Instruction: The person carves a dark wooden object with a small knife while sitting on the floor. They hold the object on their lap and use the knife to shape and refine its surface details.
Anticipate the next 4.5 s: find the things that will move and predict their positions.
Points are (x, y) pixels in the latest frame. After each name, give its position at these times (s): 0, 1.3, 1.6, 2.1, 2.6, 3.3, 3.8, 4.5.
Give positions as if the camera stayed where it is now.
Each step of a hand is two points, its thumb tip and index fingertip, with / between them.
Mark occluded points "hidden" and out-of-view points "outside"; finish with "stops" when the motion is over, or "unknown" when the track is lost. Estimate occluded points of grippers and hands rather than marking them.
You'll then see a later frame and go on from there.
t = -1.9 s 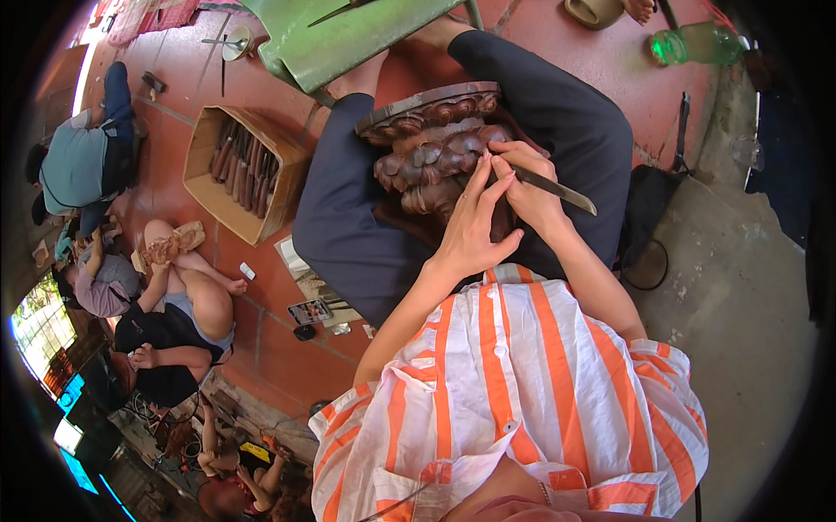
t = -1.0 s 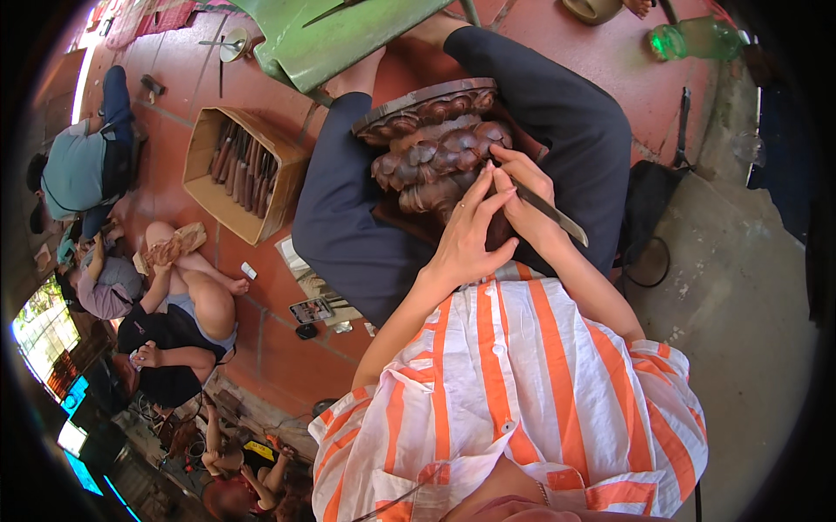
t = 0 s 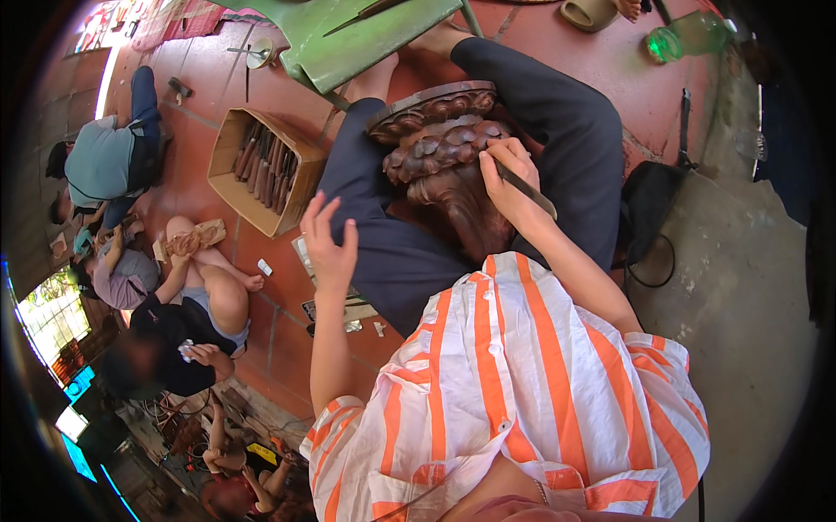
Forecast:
wide flat steel carving knife: (525, 188) (546, 165) (545, 165) (550, 171) (550, 173) (549, 176) (543, 178) (541, 168)
left hand: (348, 223)/(339, 201) (511, 220)/(488, 152) (512, 222)/(489, 153) (511, 221)/(491, 152) (510, 222)/(495, 156) (509, 221)/(498, 159) (507, 224)/(492, 161) (508, 222)/(486, 156)

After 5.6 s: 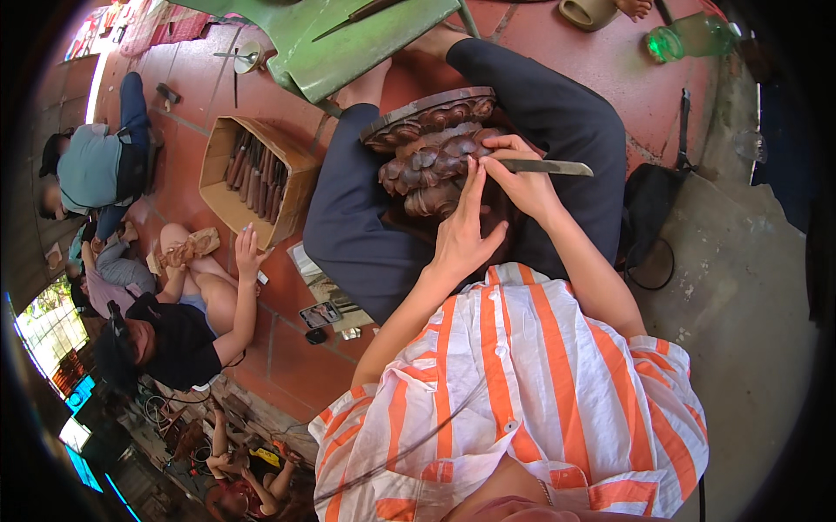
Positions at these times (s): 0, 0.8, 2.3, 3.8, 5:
wide flat steel carving knife: (542, 166) (543, 171) (338, 296) hidden hidden
left hand: (503, 228)/(477, 165) (506, 222)/(476, 157) (326, 295)/(338, 287) (378, 280)/(376, 290) (376, 280)/(381, 283)
right hand: (486, 160)/(485, 155) (490, 157)/(488, 151) (453, 261)/(460, 251) (486, 196)/(493, 189) (507, 188)/(513, 184)

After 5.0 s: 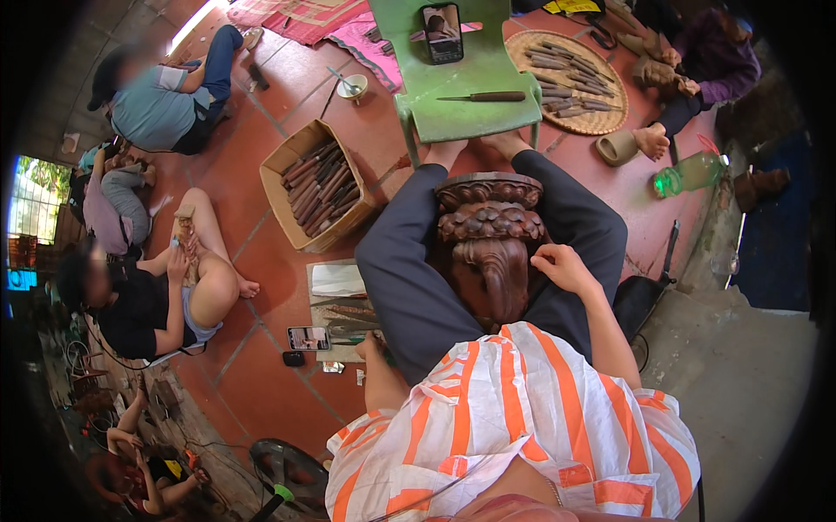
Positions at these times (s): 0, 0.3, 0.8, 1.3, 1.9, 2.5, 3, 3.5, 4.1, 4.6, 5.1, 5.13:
narrow steel carving knife: hidden hidden hidden hidden (563, 270) (559, 250) stops
left hand: (371, 331)/(374, 336) (370, 336)/(374, 343) (374, 335)/(379, 341) (359, 330)/(358, 339) (510, 299)/(507, 302) (496, 257)/(495, 252) (486, 178)/(477, 167) (497, 185)/(479, 177) stops
right hand: (535, 260)/(538, 260) (530, 265)/(533, 266) (531, 267)/(534, 268) (517, 263)/(518, 254) (570, 256)/(546, 266) (526, 233)/(526, 235) (521, 236)/(521, 234) (523, 234)/(525, 232) stops

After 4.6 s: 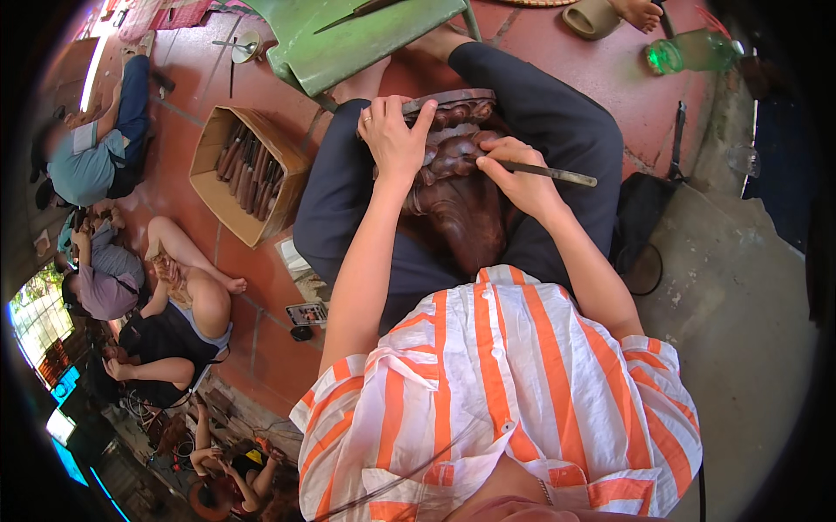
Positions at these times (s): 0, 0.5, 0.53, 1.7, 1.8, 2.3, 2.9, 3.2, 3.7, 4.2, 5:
narrow steel carving knife: (534, 171) (534, 170) (531, 171) (529, 174) (531, 171) (534, 165) (532, 166) (537, 171) (533, 169) (528, 198) (543, 193)

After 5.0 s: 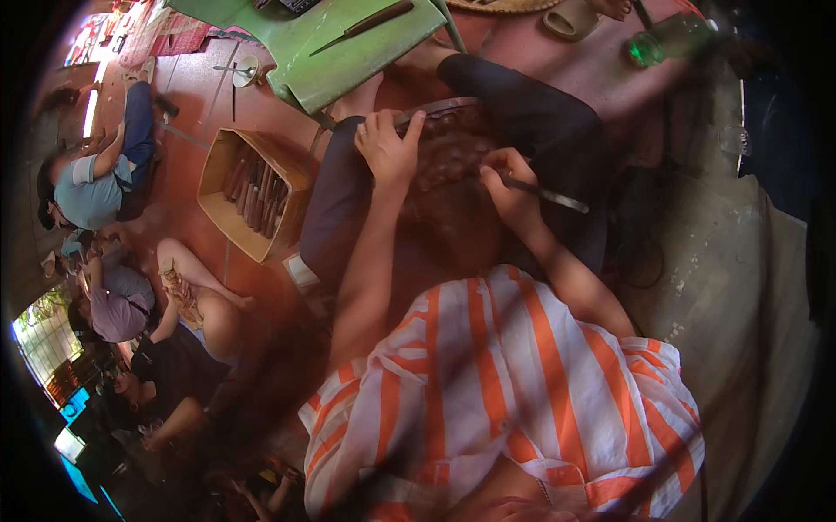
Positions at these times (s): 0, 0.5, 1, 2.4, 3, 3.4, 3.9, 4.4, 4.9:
narrow steel carving knife: (536, 191) (499, 211) (476, 226) (490, 232) (486, 218) (495, 222) (502, 215) (509, 207) (554, 172)
left hand: (421, 115)/(398, 117) (430, 147)/(416, 131) (501, 234)/(486, 231) (507, 222)/(498, 231) (510, 214)/(498, 224) (511, 213)/(502, 224) (522, 210)/(510, 216) (525, 209)/(511, 209) outside
right hand: (483, 168)/(483, 167) (468, 182)/(466, 172) (456, 188)/(460, 171) (461, 195)/(466, 176) (463, 189)/(468, 170) (471, 193)/(472, 175) (474, 188)/(473, 171) (473, 180)/(473, 168) (502, 165)/(502, 159)

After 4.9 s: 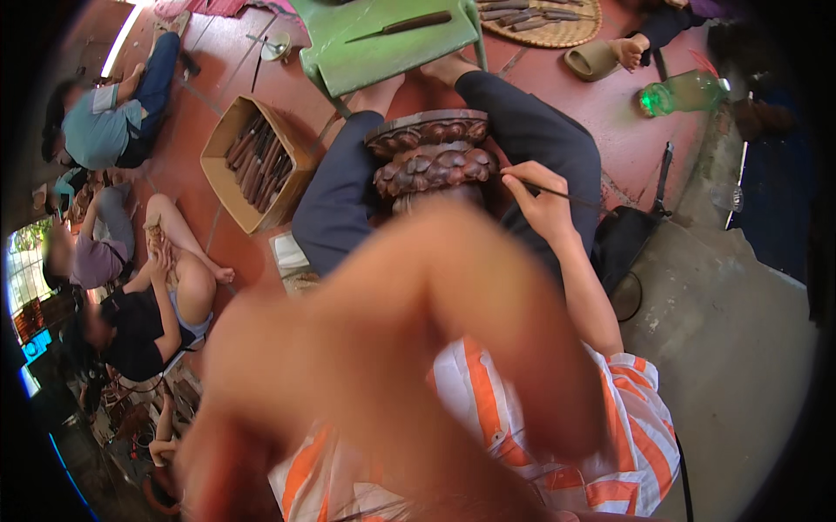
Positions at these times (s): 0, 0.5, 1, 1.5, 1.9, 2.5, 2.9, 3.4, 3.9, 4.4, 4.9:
narrow steel carving knife: (551, 193) (544, 195) (538, 191) (494, 230) (496, 234) (503, 222) (506, 224) (502, 224) stops
left hand: outside/(538, 515) outside unknown
right hand: (505, 178)/(506, 173) (500, 180)/(501, 175) (498, 174)/(501, 170) (467, 196)/(469, 186) (468, 194)/(472, 177) (478, 193)/(474, 173) (472, 193)/(473, 177) stops

